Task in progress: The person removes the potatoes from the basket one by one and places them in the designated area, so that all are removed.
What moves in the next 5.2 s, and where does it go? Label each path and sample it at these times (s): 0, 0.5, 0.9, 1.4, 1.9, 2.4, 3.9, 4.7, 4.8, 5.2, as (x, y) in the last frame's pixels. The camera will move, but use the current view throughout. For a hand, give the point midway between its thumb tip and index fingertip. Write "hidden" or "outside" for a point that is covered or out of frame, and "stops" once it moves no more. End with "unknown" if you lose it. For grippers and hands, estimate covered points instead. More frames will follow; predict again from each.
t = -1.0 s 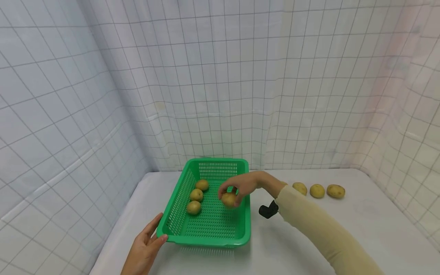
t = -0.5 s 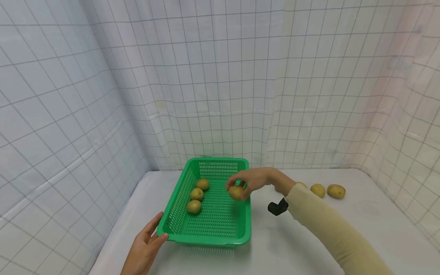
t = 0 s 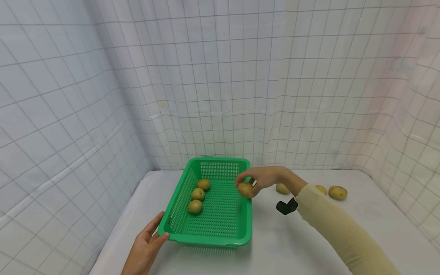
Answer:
yellow-brown potato: (245, 189) (255, 189) (265, 193) (274, 200) (284, 205) stops
right hand: (236, 192) (246, 192) (256, 195) (265, 202) (274, 206) (276, 207) (267, 195) (251, 185) (249, 185) (239, 183)

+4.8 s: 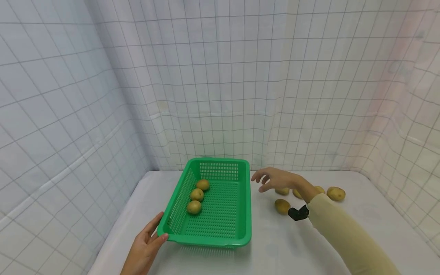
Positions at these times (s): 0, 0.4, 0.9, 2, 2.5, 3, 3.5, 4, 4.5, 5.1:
yellow-brown potato: (202, 185) (202, 185) (202, 185) (202, 185) (202, 185) (202, 185) (202, 185) (202, 186) (202, 184) (209, 178)
right hand: (248, 186) (239, 184) (228, 179) (211, 184) (202, 184) (198, 182) (196, 182) (195, 185) (195, 185) (199, 180)

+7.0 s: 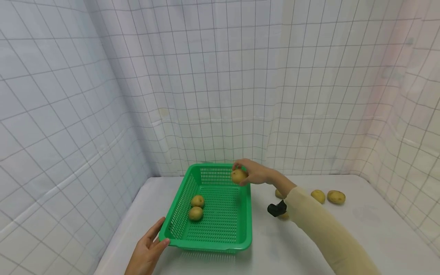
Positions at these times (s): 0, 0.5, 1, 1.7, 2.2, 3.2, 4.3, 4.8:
yellow-brown potato: (239, 176) (250, 176) (266, 179) (287, 187) (298, 197) (306, 212) stops
right hand: (229, 178) (240, 178) (256, 180) (277, 189) (288, 198) (296, 213) (296, 208) (292, 201)

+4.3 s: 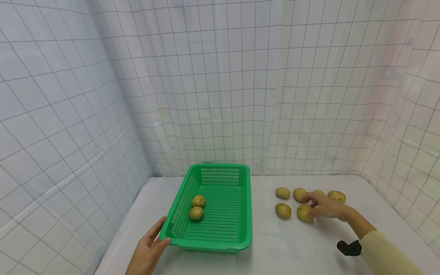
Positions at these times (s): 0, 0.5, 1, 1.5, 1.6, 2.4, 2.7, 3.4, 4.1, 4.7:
right hand: (297, 208) (292, 202) (284, 198) (279, 195) (277, 194) (264, 188) (259, 187) (241, 187) (219, 186) (205, 192)

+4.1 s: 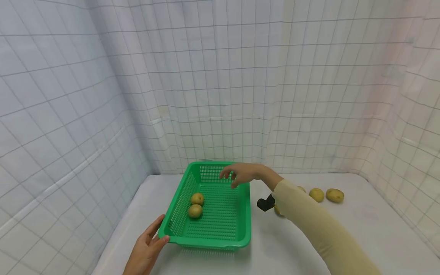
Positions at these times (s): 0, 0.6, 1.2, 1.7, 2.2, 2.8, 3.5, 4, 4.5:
round yellow potato: (197, 199) (197, 199) (197, 199) (197, 199) (201, 201) (202, 197) (206, 190) (212, 187) (218, 186)
right hand: (218, 184) (204, 190) (195, 193) (191, 196) (192, 201) (193, 198) (197, 193) (202, 189) (208, 188)

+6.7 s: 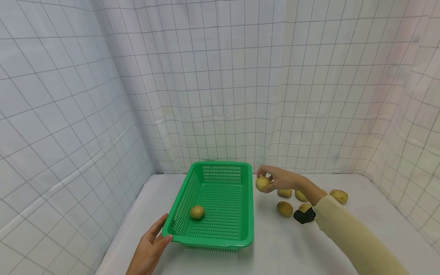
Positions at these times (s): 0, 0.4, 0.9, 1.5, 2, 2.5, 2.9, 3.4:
round yellow potato: (263, 184) (272, 185) (281, 188) (298, 193) (311, 196) (323, 204) (327, 213) (327, 212)
right hand: (253, 185) (262, 185) (272, 189) (288, 194) (300, 196) (312, 204) (317, 212) (318, 210)

